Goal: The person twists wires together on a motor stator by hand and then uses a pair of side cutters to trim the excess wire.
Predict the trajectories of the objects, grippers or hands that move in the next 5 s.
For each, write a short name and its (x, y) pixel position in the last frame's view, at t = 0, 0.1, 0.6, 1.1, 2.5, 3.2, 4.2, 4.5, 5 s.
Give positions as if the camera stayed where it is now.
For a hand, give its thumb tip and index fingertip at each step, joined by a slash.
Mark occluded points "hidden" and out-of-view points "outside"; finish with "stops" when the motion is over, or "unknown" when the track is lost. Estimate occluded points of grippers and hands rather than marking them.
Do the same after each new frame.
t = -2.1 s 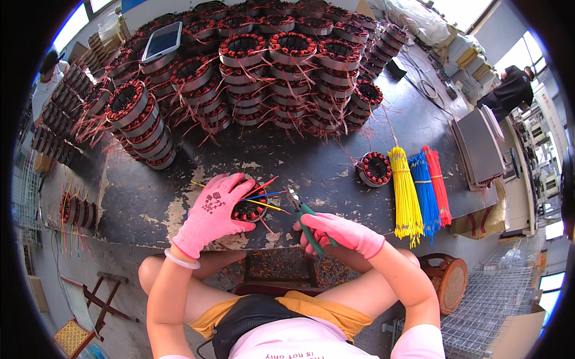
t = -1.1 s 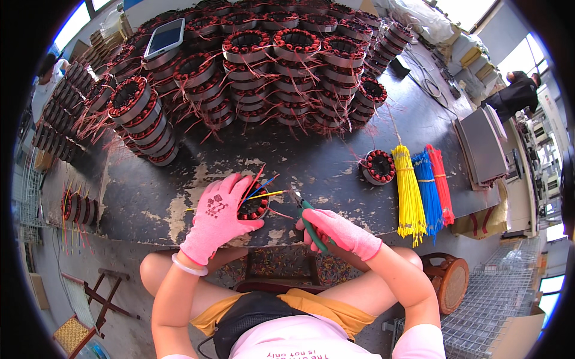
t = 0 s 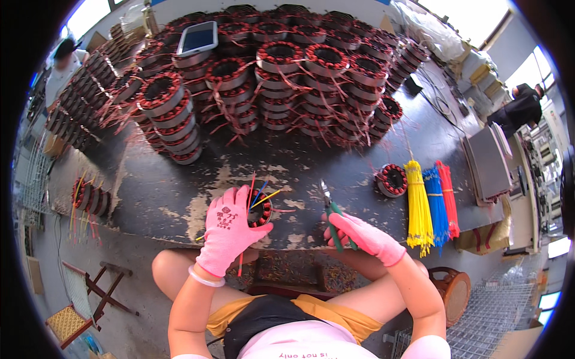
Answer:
motor stator with colored lead wires: (254, 209) (227, 213) (176, 219) (94, 213) (75, 191) stops
green-handled side cutters: (334, 214) (309, 196) (231, 165) stops
motor stator with red copper windings: (392, 180) (392, 180) (392, 180) (392, 180) (397, 180) (312, 217) (282, 230) (282, 229) (287, 230)
left hand: (266, 227)/(243, 187) (240, 231)/(221, 190) (185, 232)/(164, 197) (114, 230)/(84, 200) (68, 176)/(58, 166) (307, 273)/(318, 252) (287, 252)/(292, 232) (288, 251)/(293, 230) (293, 245)/(297, 225)
right hand: (330, 216)/(323, 225) (305, 216)/(313, 197) (261, 238)/(254, 213) (315, 189)/(312, 171) (363, 197)/(372, 179) (302, 242)/(304, 232) (353, 197)/(357, 171) (358, 193)/(379, 171) (355, 155)/(380, 152)

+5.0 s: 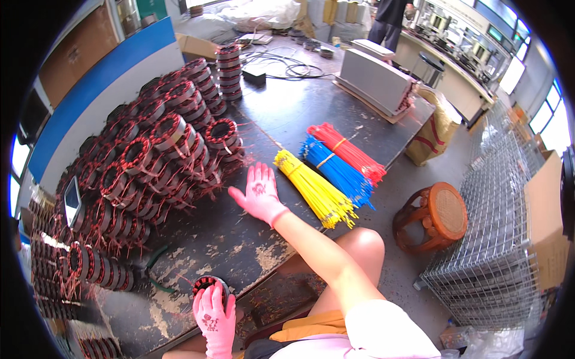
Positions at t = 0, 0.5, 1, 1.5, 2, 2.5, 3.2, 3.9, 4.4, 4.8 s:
motor stator with red copper windings: (211, 294) (224, 286) (219, 286) (203, 294) stops
single yellow lead wire: hidden (319, 184) (319, 184) (228, 221) (201, 294) (205, 293) (209, 291) (201, 293) (208, 294) (215, 291)
left hand: (231, 299)/(218, 285) (241, 299)/(232, 287) (244, 296)/(230, 280) (230, 306)/(215, 297) (219, 278)/(214, 270) (218, 278)/(217, 266) (230, 279)/(227, 269) (232, 282)/(230, 271) (238, 281)/(233, 274) (243, 280)/(238, 275)
right hand: (230, 190)/(253, 166) (344, 207)/(351, 204) (353, 209)/(359, 210) (287, 276)/(289, 272) (249, 287)/(246, 280) (224, 274)/(225, 273) (250, 269)/(247, 268) (246, 269)/(238, 267) (240, 267)/(238, 265) (248, 269)/(246, 258)

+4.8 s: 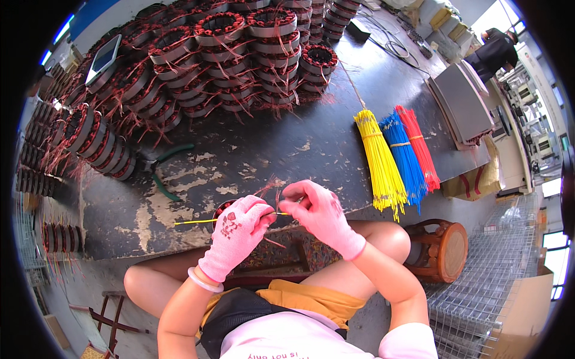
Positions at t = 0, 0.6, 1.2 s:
right hand: (281, 210)/(284, 197) (285, 221)/(283, 215) (281, 216)/(281, 199)

